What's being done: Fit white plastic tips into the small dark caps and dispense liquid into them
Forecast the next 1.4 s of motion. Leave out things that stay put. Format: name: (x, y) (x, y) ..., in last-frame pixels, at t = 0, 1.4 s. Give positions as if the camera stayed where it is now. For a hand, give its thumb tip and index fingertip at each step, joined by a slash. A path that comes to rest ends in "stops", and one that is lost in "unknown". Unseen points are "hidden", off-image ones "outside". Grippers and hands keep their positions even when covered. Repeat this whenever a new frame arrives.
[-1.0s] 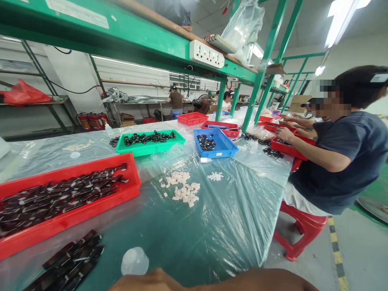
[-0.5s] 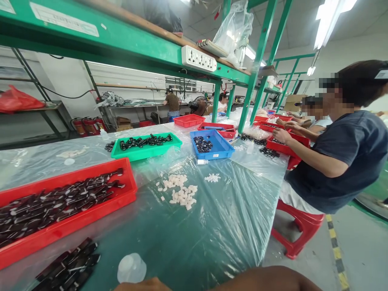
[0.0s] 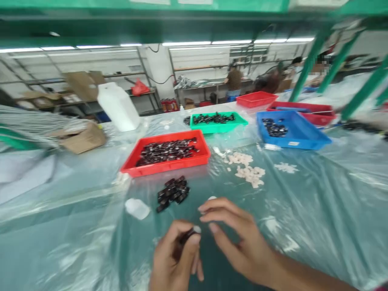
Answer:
right hand: (211, 229)/(197, 227) (224, 216)/(217, 200)

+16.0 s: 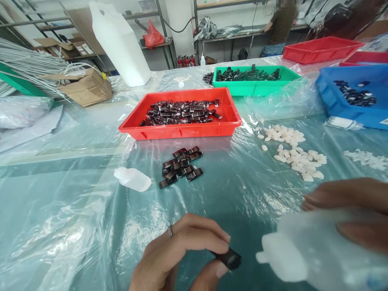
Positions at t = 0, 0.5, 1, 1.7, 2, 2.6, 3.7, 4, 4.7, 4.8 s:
small dark cap: hidden hidden hidden outside outside hidden hidden hidden (202, 272) (199, 273)

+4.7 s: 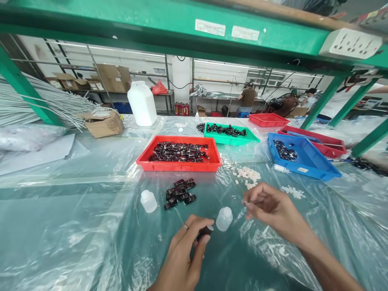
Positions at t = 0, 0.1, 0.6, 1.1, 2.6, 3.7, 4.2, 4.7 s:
small translucent squeeze bottle: (224, 219) (224, 219) (224, 219) (224, 219) (224, 219) (224, 219) (225, 216) (237, 205)
small dark cap: (204, 233) (203, 230) (199, 237) (198, 237) (199, 219) hidden hidden hidden
tiny translucent white tip: (245, 204) (228, 205) (204, 230) (204, 230) hidden hidden hidden hidden
left hand: (206, 234)/(215, 224) (205, 233)/(213, 222) (200, 238)/(204, 231) (199, 239)/(203, 234) (202, 224)/(203, 211) (193, 208)/(188, 206) unknown
right hand: (245, 201)/(249, 205) (231, 205)/(229, 207) (212, 229)/(201, 229) (210, 233)/(201, 232) (244, 206)/(235, 198) (263, 191)/(256, 189) (233, 214)/(234, 211) (244, 213)/(239, 195)

